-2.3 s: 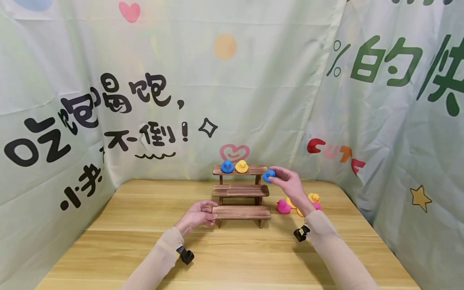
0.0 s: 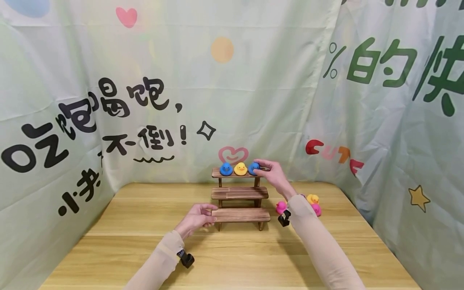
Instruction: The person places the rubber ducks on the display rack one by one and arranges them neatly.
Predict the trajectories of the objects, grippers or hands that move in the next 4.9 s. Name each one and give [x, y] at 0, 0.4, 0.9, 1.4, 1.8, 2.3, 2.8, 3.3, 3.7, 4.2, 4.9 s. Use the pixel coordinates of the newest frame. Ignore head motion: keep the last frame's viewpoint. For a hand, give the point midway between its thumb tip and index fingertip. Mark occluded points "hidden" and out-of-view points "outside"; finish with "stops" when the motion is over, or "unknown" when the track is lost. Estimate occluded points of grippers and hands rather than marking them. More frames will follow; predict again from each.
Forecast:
right hand: [257, 166] [258, 166] [258, 166] [263, 165] [269, 169] [274, 179] [282, 184] [289, 191] [286, 199] [290, 199] [282, 204]

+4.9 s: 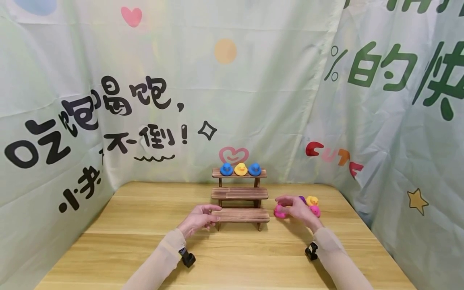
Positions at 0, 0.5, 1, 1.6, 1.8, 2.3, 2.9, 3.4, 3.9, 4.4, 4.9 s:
pink rubber duck: [281, 212] [279, 214] [279, 207] [275, 200] [277, 200] [275, 192] [264, 191] [253, 190] [244, 190] [234, 190] [230, 190]
right hand: [281, 205] [279, 211] [281, 203] [276, 197] [278, 196] [276, 189] [267, 188] [255, 187] [247, 187] [236, 188] [231, 188]

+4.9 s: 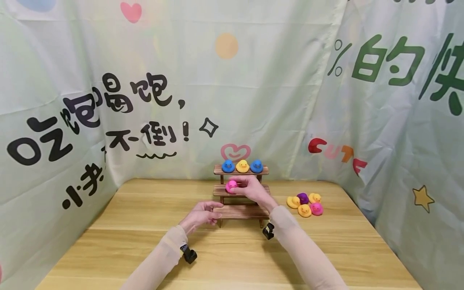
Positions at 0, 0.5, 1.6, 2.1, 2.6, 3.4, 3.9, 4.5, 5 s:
right hand: [232, 185] [231, 185] [230, 186] [229, 187] [229, 186] [242, 185] [256, 184] [265, 189] [274, 195]

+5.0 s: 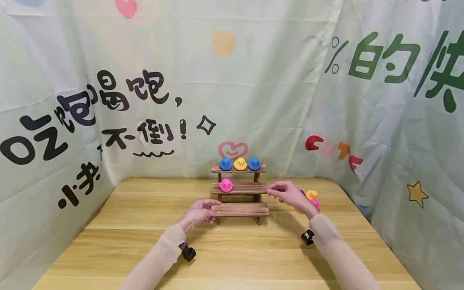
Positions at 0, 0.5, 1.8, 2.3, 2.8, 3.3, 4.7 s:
yellow rubber duck: [302, 207] [302, 207] [301, 208] [299, 211] [299, 212] [298, 209] [283, 192]
right hand: [272, 192] [289, 192] [304, 205] [302, 210] [300, 212] [300, 208] [287, 190]

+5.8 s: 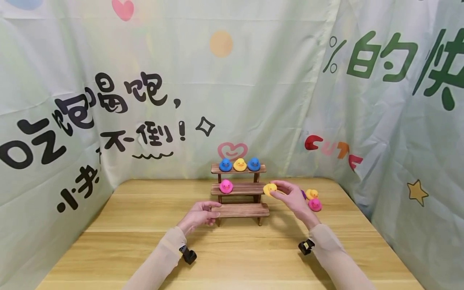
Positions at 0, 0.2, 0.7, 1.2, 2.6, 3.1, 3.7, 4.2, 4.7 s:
yellow rubber duck: [270, 189] [266, 188] [261, 187] [254, 187] [242, 186] stops
right hand: [274, 188] [271, 186] [265, 185] [258, 184] [244, 184] [244, 185] [244, 184] [247, 181] [253, 181]

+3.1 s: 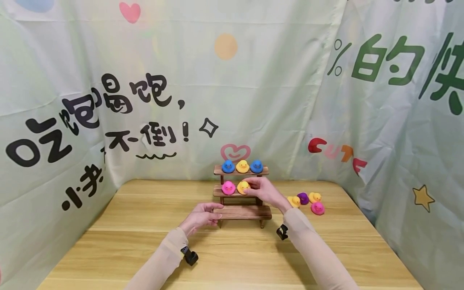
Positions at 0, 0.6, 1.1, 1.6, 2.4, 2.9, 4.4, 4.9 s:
right hand: [246, 187] [246, 186] [249, 183] [256, 183] [271, 186] [280, 188] [310, 204] [318, 204]

